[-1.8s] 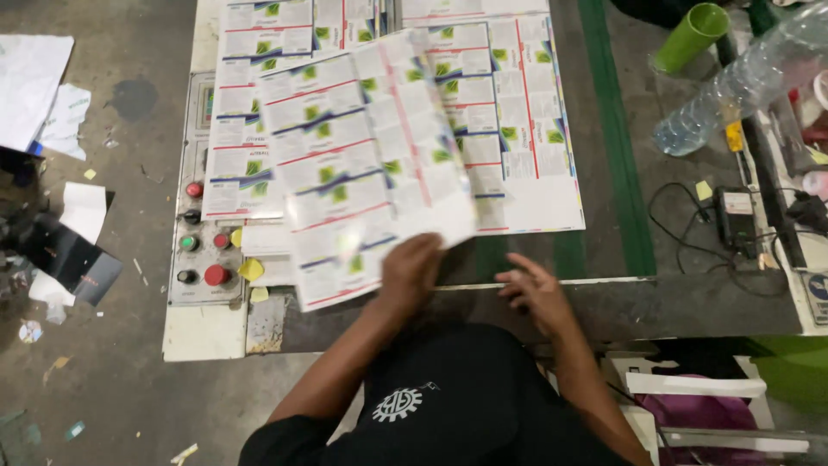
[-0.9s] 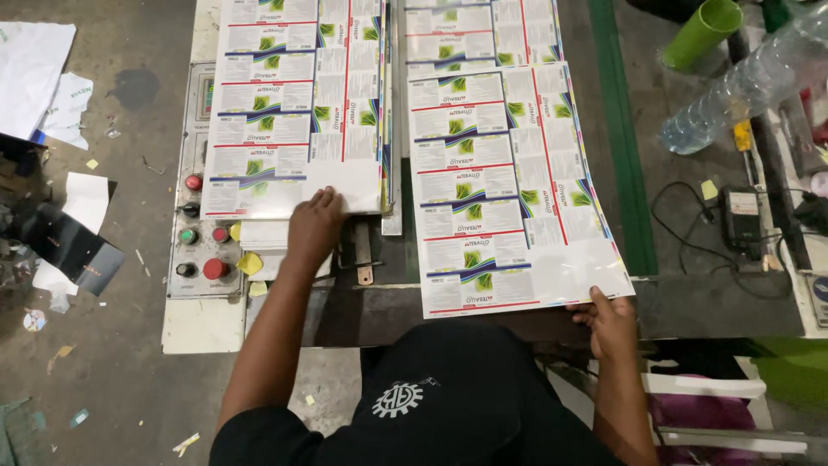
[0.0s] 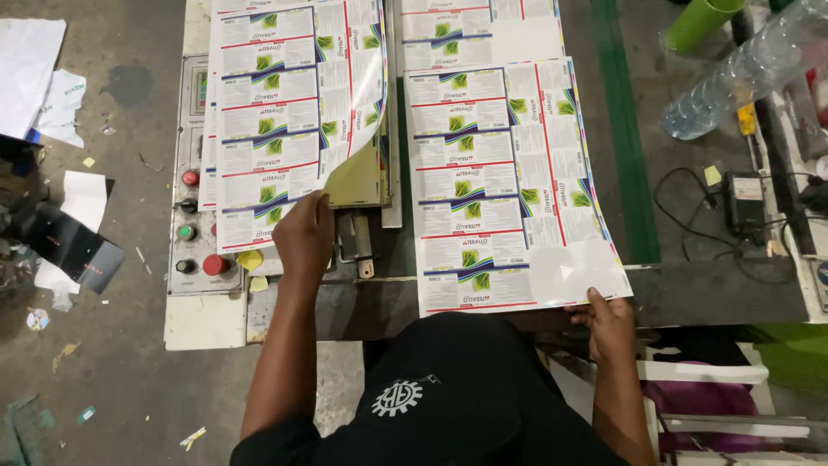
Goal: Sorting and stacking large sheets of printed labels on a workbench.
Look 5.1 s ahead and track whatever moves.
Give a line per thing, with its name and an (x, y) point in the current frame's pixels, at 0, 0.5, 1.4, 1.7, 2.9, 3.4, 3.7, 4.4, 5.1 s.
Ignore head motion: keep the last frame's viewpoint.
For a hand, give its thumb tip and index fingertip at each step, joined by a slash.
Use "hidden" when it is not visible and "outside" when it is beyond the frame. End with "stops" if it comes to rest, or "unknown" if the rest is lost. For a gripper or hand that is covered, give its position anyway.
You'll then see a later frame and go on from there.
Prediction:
printed label sheet: (507, 185) (480, 161) (456, 52) (456, 52) (456, 52) (456, 52) hidden hidden hidden
printed label sheet: (304, 119) (288, 146) (462, 169) (506, 189) (507, 185) (495, 146) (468, 18) stops
printed label sheet: hidden (284, 104) (284, 104) (284, 104) (291, 133) (298, 139) (364, 169) (503, 169) (522, 181)
printed label sheet: hidden hidden hidden hidden hidden (267, 86) (267, 86) (267, 86) (316, 103)
left hand: (325, 197)/(322, 193) (334, 196)/(333, 191) (364, 207)/(344, 181) (340, 220)/(334, 198) (349, 209)/(346, 207) (357, 202)/(353, 197) (454, 250)/(455, 240) (369, 215)/(335, 179) (349, 178)/(346, 172)
right hand: (592, 290)/(587, 284) (568, 252)/(563, 248) (563, 264)/(566, 248) (592, 284)/(598, 267) (586, 285)/(589, 270) (572, 246)/(572, 234) (519, 265)/(512, 252) (587, 262)/(584, 253) (600, 283)/(596, 276)

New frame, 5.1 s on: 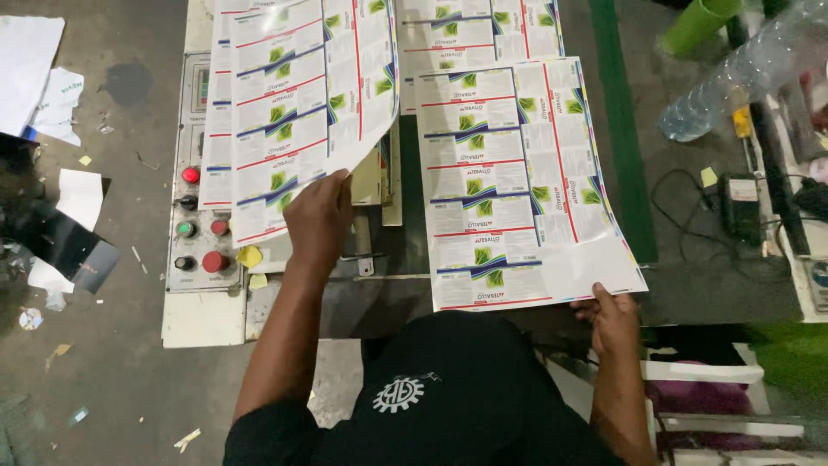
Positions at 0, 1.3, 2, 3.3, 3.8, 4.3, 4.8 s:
printed label sheet: (520, 184) (480, 35) (480, 35) (480, 35) (480, 35) hidden hidden
printed label sheet: (314, 106) (297, 162) (379, 192) (503, 188) (506, 155) (482, 26) (482, 26)
printed label sheet: hidden (243, 61) (243, 61) (307, 115) (330, 136) (424, 171) (514, 189)
left hand: (347, 180)/(344, 174) (375, 241)/(373, 232) (352, 199)/(351, 180) (346, 215)/(344, 207) (358, 213)/(356, 200) (497, 284)/(491, 249) (377, 229)/(353, 188)
right hand: (597, 286)/(593, 279) (540, 264)/(542, 249) (536, 284)/(534, 276) (594, 298)/(592, 287) (584, 260)/(581, 251) (505, 262)/(493, 253) (591, 287)/(589, 278)

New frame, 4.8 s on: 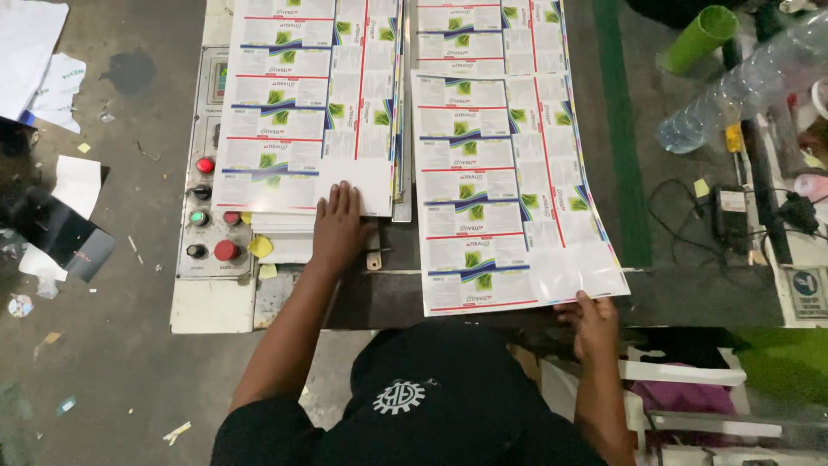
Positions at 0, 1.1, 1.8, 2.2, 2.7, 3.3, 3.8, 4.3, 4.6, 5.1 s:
printed label sheet: (512, 194) (520, 195) (480, 50) (480, 50) (480, 50) (480, 50) (480, 50) (480, 50) (480, 50) hidden
printed label sheet: (310, 101) (311, 132) (317, 145) (396, 192) (497, 194) (509, 210) (507, 209) (499, 186) (488, 141) (488, 141)
printed label sheet: hidden hidden (295, 96) (295, 96) (295, 96) (316, 110) (311, 129) (311, 136) (320, 149) (419, 190)
left hand: (375, 228)/(352, 186) (358, 213)/(356, 207) (371, 218)/(370, 209) (484, 293)/(482, 278) (384, 225)/(354, 181) (348, 179)/(342, 176) (360, 212)/(357, 210) (364, 209)/(360, 204) (384, 229)/(384, 219) (446, 266)/(445, 249)
right hand: (581, 293)/(579, 284) (581, 306)/(578, 298) (568, 271)/(566, 260) (495, 276)/(482, 272) (577, 290)/(579, 279) (588, 308)/(593, 294) (585, 309)/(589, 296) (574, 272)/(576, 265) (563, 282)/(573, 269) (510, 276)/(510, 262)

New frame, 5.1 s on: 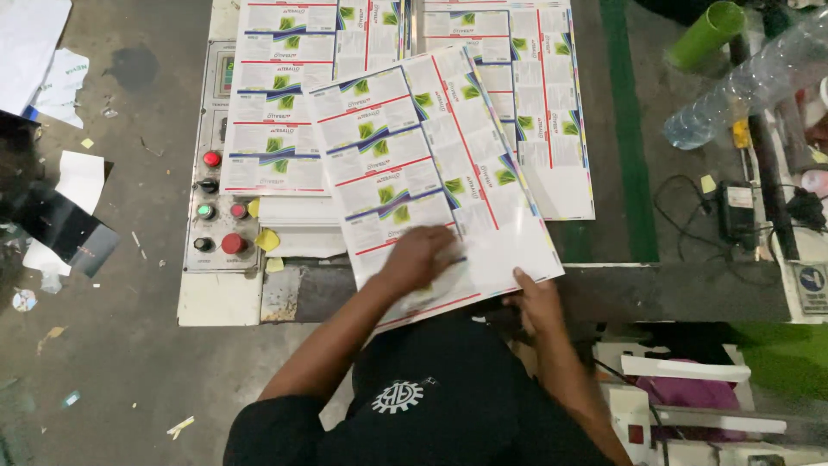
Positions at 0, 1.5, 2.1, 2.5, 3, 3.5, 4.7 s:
printed label sheet: (430, 181) (530, 203) (515, 164) (503, 51) stops
printed label sheet: (304, 78) (322, 113) (303, 136) (374, 157) (469, 184) (527, 195) (518, 186)
printed label sheet: hidden hidden hidden (276, 115) (276, 115) (276, 115) (338, 108)
left hand: (453, 260)/(452, 244) (359, 203)/(360, 196) (362, 202)/(360, 194) (462, 253)/(462, 239) (401, 225)/(400, 204) (386, 220)/(360, 158) (342, 192)/(340, 185)
right hand: (516, 271)/(516, 258) (590, 304)/(594, 292) (579, 258)/(582, 249) (508, 279)/(504, 262) (556, 277)/(552, 267) (601, 298)/(601, 286) (583, 292)/(584, 283)

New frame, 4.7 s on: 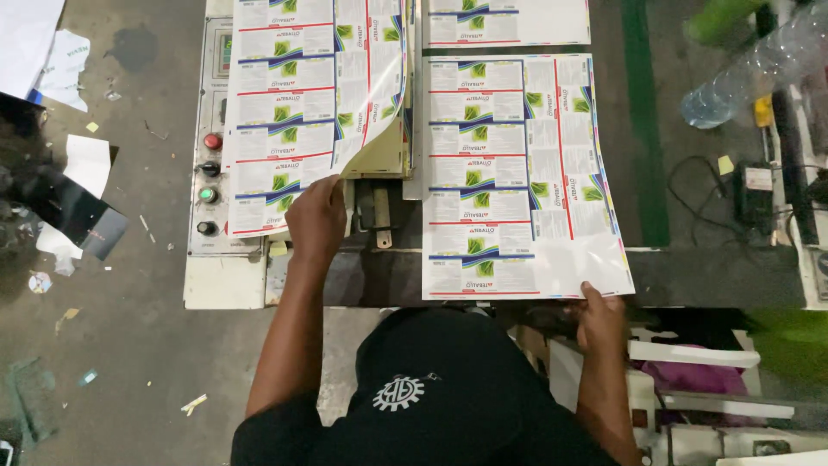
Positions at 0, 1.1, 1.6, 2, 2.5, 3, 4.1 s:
printed label sheet: (520, 175) (496, 2) (496, 2) (496, 2) (496, 2) (496, 2) hidden
printed label sheet: (317, 110) (413, 168) (510, 171) (519, 177) (518, 182) (511, 160) (497, 30)
printed label sheet: hidden (287, 51) (287, 51) (287, 51) (309, 75) (320, 105) (470, 158)
left hand: (338, 184)/(337, 177) (445, 229)/(447, 204) (369, 187)/(358, 160) (361, 180)/(352, 157) (339, 154)/(338, 154) (354, 191)/(353, 186) (386, 187)/(389, 171)
right hand: (586, 283)/(587, 273) (526, 241)/(523, 234) (610, 261)/(609, 253) (615, 280)/(617, 270) (597, 289)/(601, 275) (580, 259)/(582, 248) (552, 254)/(549, 248)

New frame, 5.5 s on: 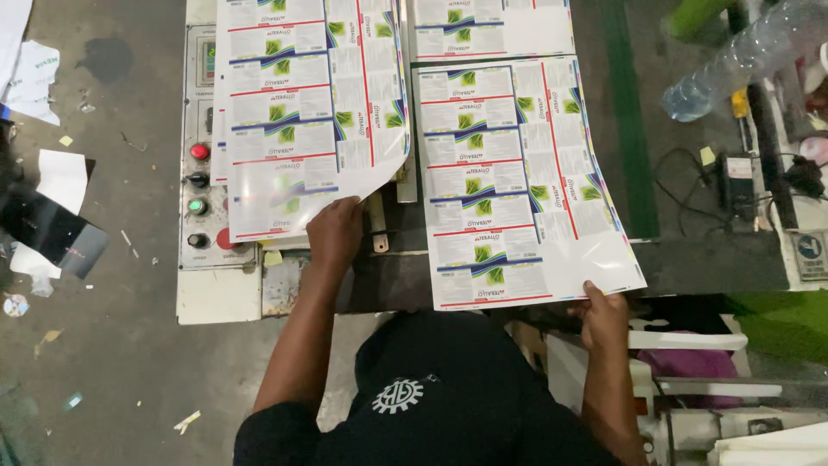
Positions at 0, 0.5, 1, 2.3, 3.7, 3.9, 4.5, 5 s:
printed label sheet: (520, 181) (505, 145) (498, 18) (498, 18) (498, 18) hidden hidden hidden
printed label sheet: (316, 110) (321, 124) (409, 175) (519, 191) (518, 109) stops
printed label sheet: hidden hidden (290, 75) (312, 104) (370, 158) (401, 176) (500, 188) (522, 192)
printed label sheet: hidden hidden hidden hidden (292, 71) (292, 71) (292, 71) (302, 100)
left hand: (359, 204)/(356, 202) (364, 198)/(362, 194) (482, 273)/(484, 251) (356, 198)/(356, 199) (443, 241)/(443, 234) (487, 269)/(486, 255) (376, 203)/(347, 163) (328, 147)/(326, 154)
right hand: (587, 282)/(586, 274) (572, 242)/(574, 237) (492, 255)/(479, 252) (591, 285)/(589, 277) (516, 265)/(510, 251) (494, 254)/(480, 248) (583, 274)/(581, 263) (597, 289)/(598, 279)

